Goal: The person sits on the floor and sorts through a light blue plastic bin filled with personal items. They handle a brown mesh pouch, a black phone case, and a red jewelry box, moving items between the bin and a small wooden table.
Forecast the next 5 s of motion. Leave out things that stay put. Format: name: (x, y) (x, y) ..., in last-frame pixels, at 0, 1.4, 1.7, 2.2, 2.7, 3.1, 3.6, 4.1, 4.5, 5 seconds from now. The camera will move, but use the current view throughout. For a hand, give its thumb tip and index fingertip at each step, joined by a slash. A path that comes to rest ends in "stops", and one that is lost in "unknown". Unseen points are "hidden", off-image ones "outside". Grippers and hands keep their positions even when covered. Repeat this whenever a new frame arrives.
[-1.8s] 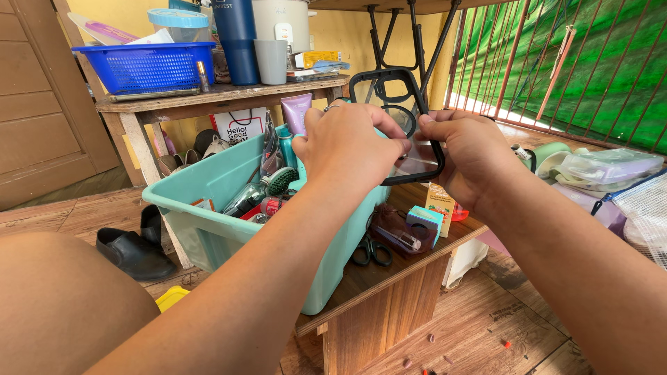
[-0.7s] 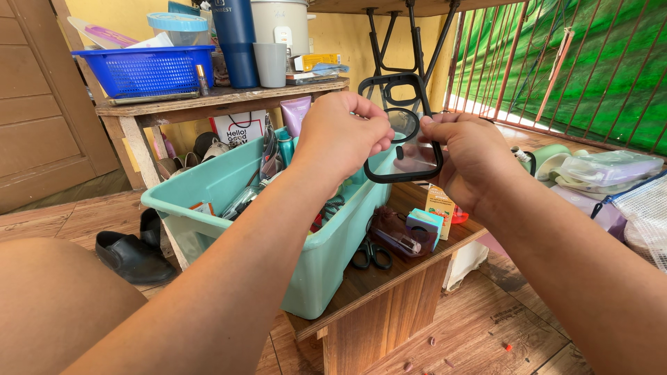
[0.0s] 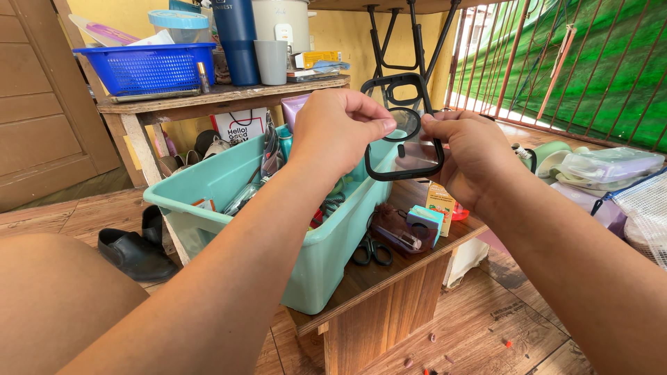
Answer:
black-rimmed clear phone case: (403, 126) (372, 112) (382, 124) (401, 136) (402, 139) (386, 124) (391, 123) (399, 119) (401, 118) (396, 117)
left hand: (391, 129)/(383, 123) (364, 119)/(358, 112) (375, 134)/(368, 127) (377, 133)/(380, 134) (375, 133)/(381, 135) (358, 120)/(366, 123) (366, 122)/(371, 121) (375, 115)/(381, 114) (376, 117)/(384, 116) (370, 114)/(376, 113)
right hand: (427, 115)/(423, 120) (386, 169)/(407, 171) (399, 181)/(415, 178) (416, 161)/(418, 166) (409, 164)/(421, 157) (407, 140)/(427, 125) (409, 144)/(434, 122) (416, 138)/(413, 133) (419, 139)/(436, 123) (416, 130)/(424, 128)

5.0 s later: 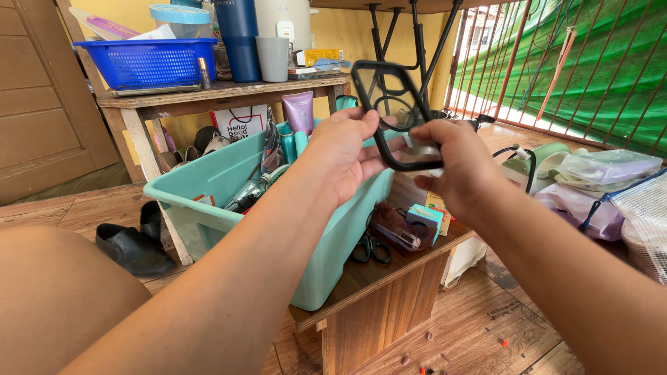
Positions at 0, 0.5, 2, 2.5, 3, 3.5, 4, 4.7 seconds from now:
black-rimmed clear phone case: (398, 115) (399, 101) (376, 107) (354, 116) (373, 113) (391, 113) (367, 115) (445, 115)
left hand: (372, 112)/(378, 111) (363, 102)/(359, 92) (352, 102)/(375, 104) (329, 110)/(348, 112) (341, 107)/(365, 109) (360, 111)/(383, 111) (334, 112)/(342, 114) (348, 108)/(354, 129)
right hand: (418, 129)/(426, 126) (439, 101)/(405, 115) (377, 143)/(383, 141) (423, 153)/(412, 158) (427, 126)/(428, 131) (403, 143)/(405, 142) (400, 148)/(392, 163) (462, 128)/(457, 142)

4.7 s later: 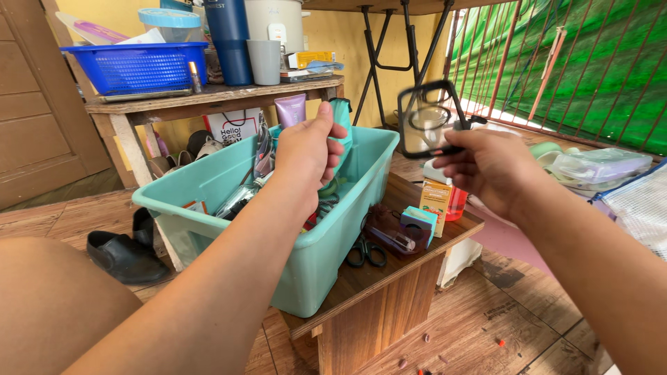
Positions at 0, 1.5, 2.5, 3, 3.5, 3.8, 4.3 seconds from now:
black-rimmed clear phone case: (432, 119) (380, 209) stops
small yellow tube with white cap: hidden (295, 179) (212, 167) (218, 146) (223, 148) (229, 149) (232, 152)
black power cord: hidden (308, 206) (298, 203) (294, 202) (319, 190) (328, 211) hidden
left hand: (336, 112)/(342, 133) (269, 222)/(254, 217) (205, 133)/(202, 136) (246, 154)/(230, 150) (252, 160)/(236, 155) (254, 161)/(240, 156) (256, 164)/(242, 159)
right hand: (450, 131)/(446, 145) (298, 159)/(299, 157) (283, 240)/(283, 231) (307, 222)/(313, 218) (323, 161)/(325, 161) (317, 212)/(295, 212) (298, 241)/(276, 236)

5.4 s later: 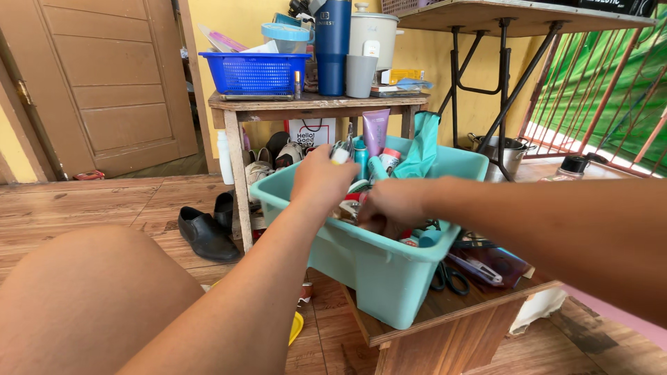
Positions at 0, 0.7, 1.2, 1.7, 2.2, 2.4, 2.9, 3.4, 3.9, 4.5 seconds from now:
red jewelry box: (354, 205) (420, 179) (379, 166) (393, 163) (393, 158) (394, 155) (450, 165) (460, 185) (447, 188) (448, 192)
round white lid with pink print: hidden hidden (349, 141) (430, 102) (508, 208) (511, 316) hidden hidden hidden hidden
gold wristwatch: hidden (367, 161) (337, 149) (353, 146) (351, 140) (352, 136) (394, 144) (402, 165) (393, 167) (392, 169)
left hand: (355, 169)/(342, 162) (356, 153)/(352, 170) (321, 140)/(323, 157) (336, 140)/(336, 155) (334, 135)/(334, 152) (334, 132)/(334, 150) (374, 136)/(376, 158) (382, 152)/(381, 175) stops
right hand: (389, 244)/(365, 233) (416, 200)/(421, 185) (414, 122)/(423, 128) (444, 91)/(440, 96) (494, 192)/(487, 200) (516, 278)/(499, 284) (477, 126)/(484, 124) (459, 134)/(470, 140) (438, 181)/(427, 183) (442, 202)/(409, 195)

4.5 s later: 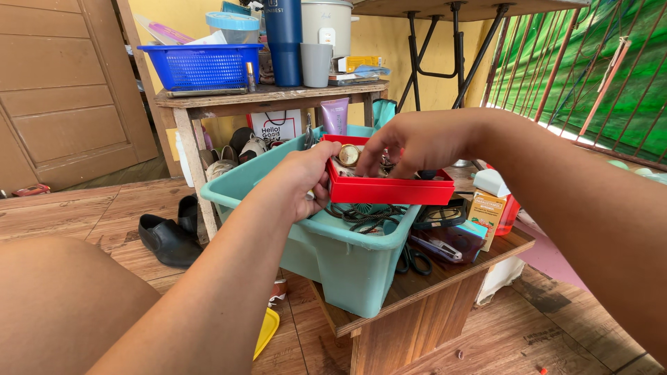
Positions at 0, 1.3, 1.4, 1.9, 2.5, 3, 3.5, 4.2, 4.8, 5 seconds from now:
red jewelry box: (387, 175) (393, 172) (391, 174) (388, 173) (390, 160) (382, 165) stops
small yellow tube with white cap: hidden hidden hidden hidden hidden hidden (354, 133) (342, 133) (344, 161) (344, 160)
gold wristwatch: (349, 156) (358, 159) (367, 163) (369, 171) (364, 162) (357, 163) (353, 164) stops
left hand: (335, 143)/(334, 162) (335, 141)/(336, 161) (335, 142)/(334, 162) (333, 142)/(334, 160) (330, 137)/(330, 153) (334, 116)/(323, 126) (362, 151)/(361, 137) (339, 159)/(342, 127) (355, 157)/(347, 135) (344, 148)/(331, 113)
right hand: (397, 186)/(366, 181) (371, 143)/(368, 146) (373, 150)/(373, 152) (363, 160)/(376, 161) (423, 87)/(420, 105) (420, 125)/(404, 143) (415, 125)/(398, 143) (412, 126)/(395, 141) (413, 126)/(396, 141) (416, 125)/(399, 137)

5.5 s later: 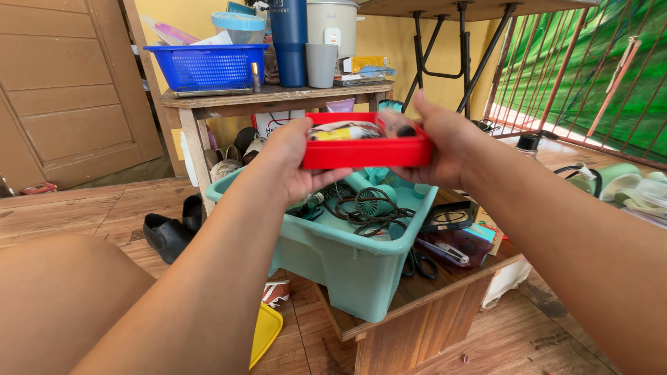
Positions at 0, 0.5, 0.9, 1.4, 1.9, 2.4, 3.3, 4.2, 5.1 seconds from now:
red jewelry box: (366, 143) (295, 124) (288, 129) (307, 132) (284, 131) (275, 136) (328, 144) (408, 133) (444, 146)
small yellow tube with white cap: (337, 133) (265, 117) (259, 121) (282, 125) hidden hidden hidden hidden hidden
gold cosmetic tube: hidden hidden hidden (283, 78) (276, 122) (263, 128) (317, 136) (395, 123) (427, 133)
dark-strapped wristwatch: hidden hidden hidden hidden hidden hidden (343, 76) (419, 105) (449, 118)
left hand: (307, 119)/(329, 134) (230, 103)/(259, 113) (224, 109)/(252, 119) (250, 111)/(277, 120) (225, 117)/(253, 124) (206, 120)/(237, 129) (268, 119)/(296, 131) (347, 109)/(379, 119) (383, 99)/(412, 132)
right hand: (420, 91)/(388, 123) (305, 229)/(289, 226) (313, 209)/(324, 211) (283, 87)/(275, 76) (340, 76)/(330, 78) (281, 222)/(272, 215) (323, 59)/(320, 64) (521, 50)/(515, 51) (480, 228)/(496, 191)

